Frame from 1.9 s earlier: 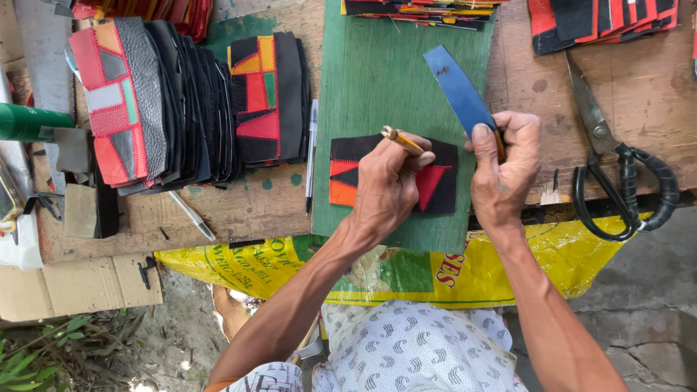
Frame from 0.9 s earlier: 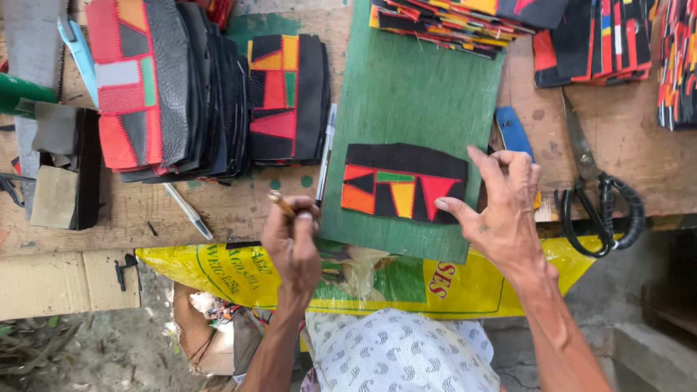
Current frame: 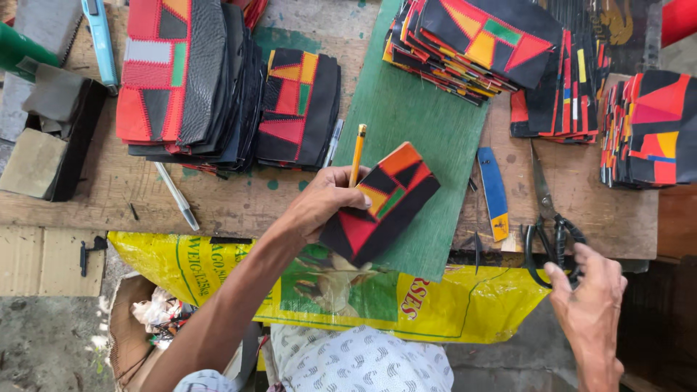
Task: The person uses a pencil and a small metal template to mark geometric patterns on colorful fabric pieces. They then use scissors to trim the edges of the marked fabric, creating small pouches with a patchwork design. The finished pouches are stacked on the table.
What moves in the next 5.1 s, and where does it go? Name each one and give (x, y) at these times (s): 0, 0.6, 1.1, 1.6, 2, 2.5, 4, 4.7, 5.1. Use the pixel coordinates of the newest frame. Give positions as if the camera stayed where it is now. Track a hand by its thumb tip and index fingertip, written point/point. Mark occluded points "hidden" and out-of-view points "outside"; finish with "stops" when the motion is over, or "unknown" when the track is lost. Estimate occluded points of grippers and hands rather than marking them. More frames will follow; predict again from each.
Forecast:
yellow pencil: (357, 158) (358, 157) (370, 162) (373, 168) (375, 170) (377, 116) (397, 35) (323, 162) (352, 182)
black-handled scissors: (548, 216) (516, 289) (435, 288) (434, 284) (436, 282) (521, 256) (546, 215) stops
black patchwork piece with orange corner: (380, 204) (356, 216) (363, 224) (366, 228) (368, 230) (398, 186) (510, 38) stops
black patchwork piece with yellow corner: (297, 108) (297, 108) (297, 108) (297, 108) (297, 108) (297, 108) (359, 81) (422, 194) (419, 194)
left hand: (368, 200)/(380, 180) (359, 206)/(368, 195) (364, 213)/(371, 201) (367, 216)/(377, 205) (369, 219)/(383, 207) (396, 157)/(403, 155) (354, 55)/(347, 49) (349, 189)/(343, 162) (365, 211)/(340, 171)
right hand: (553, 264)/(573, 249) (474, 332)/(480, 324) (415, 308)/(417, 310) (415, 305)/(419, 307) (422, 304)/(423, 311) (499, 275)/(523, 279) (441, 245)/(442, 225) (452, 235)/(468, 210) (442, 233)/(468, 198)

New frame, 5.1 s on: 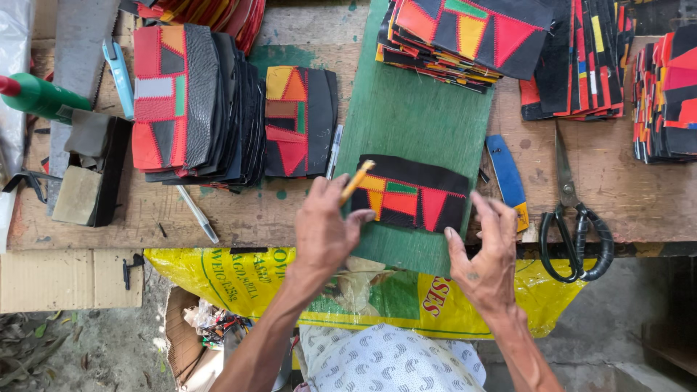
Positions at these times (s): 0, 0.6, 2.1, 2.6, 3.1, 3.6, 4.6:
yellow pencil: (353, 185) (295, 167) (444, 159) (337, 109) (392, 147) (398, 149) (399, 150)
blue template with yellow tip: (507, 183) (507, 183) (464, 171) (385, 123) (406, 182) (411, 185) (411, 186)
black patchwork piece with yellow corner: (411, 194) (411, 200) (411, 200) (406, 204) stops
left hand: (369, 213)/(341, 175) (323, 183)/(311, 169) (416, 175)/(410, 167) (353, 138)/(347, 124) (383, 171)/(386, 165) (385, 174)/(384, 165) (387, 175)/(384, 167)
right hand: (449, 230)/(471, 192) (495, 228)/(504, 207) (496, 194)/(520, 171) (440, 241)/(455, 216) (403, 246)/(411, 215) (398, 247)/(409, 211) (399, 249)/(408, 212)

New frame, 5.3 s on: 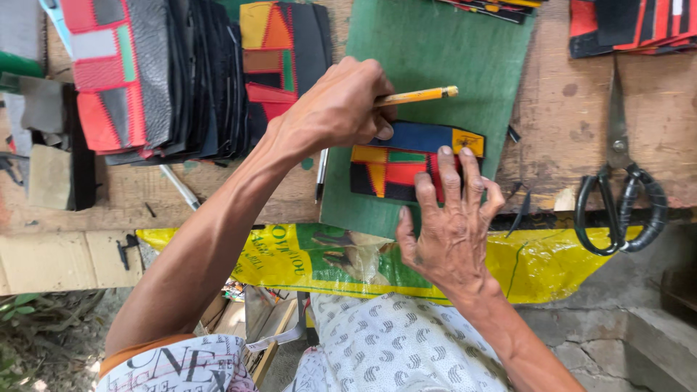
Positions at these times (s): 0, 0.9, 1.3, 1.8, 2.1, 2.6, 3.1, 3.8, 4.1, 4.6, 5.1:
yellow pencil: (409, 97) (415, 104) (410, 92) (502, 99) (530, 116) (545, 119) (538, 117) (515, 110) (355, 102) (346, 95) (402, 102)
left hand: (382, 129)/(385, 117) (374, 132)/(376, 120) (381, 123)/(381, 100) (500, 123)/(504, 114) (491, 140)/(501, 130) (497, 131)/(518, 119) (490, 132)/(514, 120) (480, 121)/(500, 107) (366, 118)/(367, 104) (360, 119)/(357, 107) (388, 122)/(409, 102)
right hand: (407, 212)/(420, 174) (404, 204)/(419, 157) (385, 186)/(404, 137) (380, 185)/(400, 149) (382, 191)/(400, 153) (383, 190)/(401, 140) (384, 190)/(401, 138) (385, 186)/(402, 145) (385, 189)/(397, 137) (388, 186)/(399, 138) (389, 186)/(404, 140)

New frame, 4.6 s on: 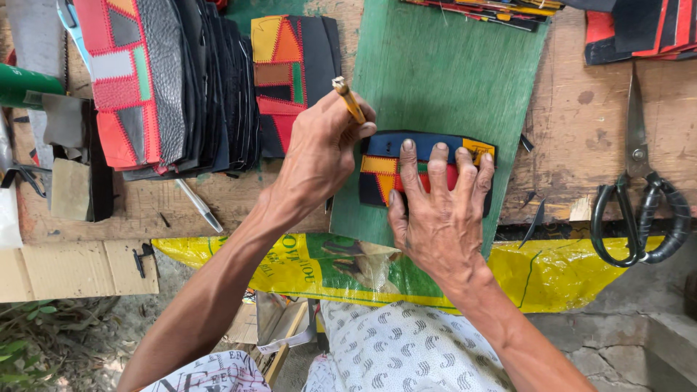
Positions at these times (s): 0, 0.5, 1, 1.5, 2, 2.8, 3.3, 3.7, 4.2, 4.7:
yellow pencil: (353, 106) (410, 110) (338, 103) (394, 97) (349, 93) (486, 95) (517, 105) (543, 120) (570, 118) (555, 105)
left hand: (368, 129)/(363, 118) (396, 131)/(418, 111) (361, 121)/(363, 111) (378, 123)/(377, 115) (370, 119)/(369, 110) (464, 133)/(478, 102) (484, 133)/(508, 109) (504, 148)/(521, 136) (514, 134)/(536, 120) (507, 131)/(537, 114)

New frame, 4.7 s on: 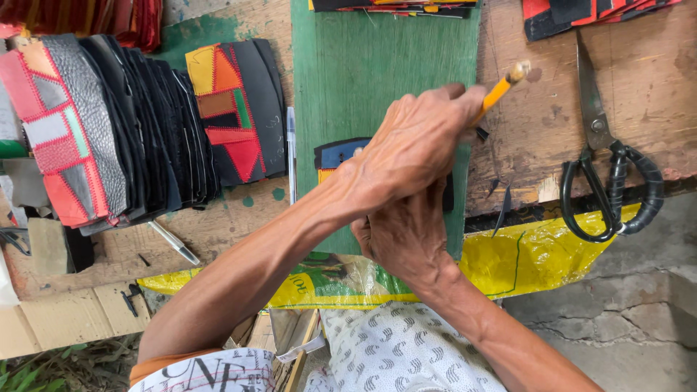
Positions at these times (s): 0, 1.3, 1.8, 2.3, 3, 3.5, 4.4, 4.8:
yellow pencil: (493, 96) (356, 111) (279, 156) (297, 161) (296, 147) (316, 159) (430, 113) (455, 139)
left hand: (452, 128)/(477, 107) (366, 140)/(368, 121) (305, 159)/(300, 150) (313, 165)/(308, 156) (326, 159)/(320, 151) (333, 175)/(328, 163) (431, 146)/(428, 131) (427, 164)/(447, 146)

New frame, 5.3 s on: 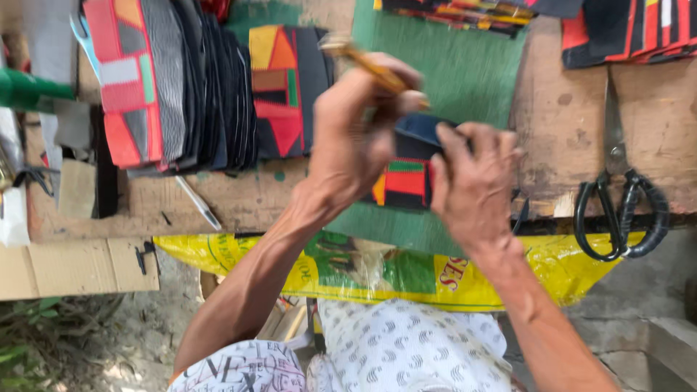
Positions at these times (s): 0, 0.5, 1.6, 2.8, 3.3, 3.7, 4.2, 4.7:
yellow pencil: (376, 71) (339, 133) (411, 127) (462, 118) (442, 174) stops
blue template with yellow tip: (441, 135) (472, 121) (488, 124) (494, 142) stops
black-handled scissors: (616, 166) (616, 166) (616, 166) (616, 166) (667, 222) (694, 294) (461, 278) (452, 274)
black patchwork piece with yellow corner: (419, 171) (419, 171) (419, 171) (419, 171) (410, 183) (358, 124) (372, 178) (381, 195)
left hand: (407, 116)/(406, 96) (367, 144)/(364, 138) (430, 144)/(432, 133) (405, 162)/(419, 123) (382, 149)/(407, 114) (347, 190)/(350, 148) (409, 207)/(406, 183) (417, 223)/(416, 206)
right hand: (441, 168)/(441, 144) (470, 145)/(481, 133) (491, 149)/(503, 134) (615, 245)/(659, 220) (630, 279)/(663, 254) (582, 335)/(602, 295) (434, 313)/(434, 303) (426, 295)/(425, 291)

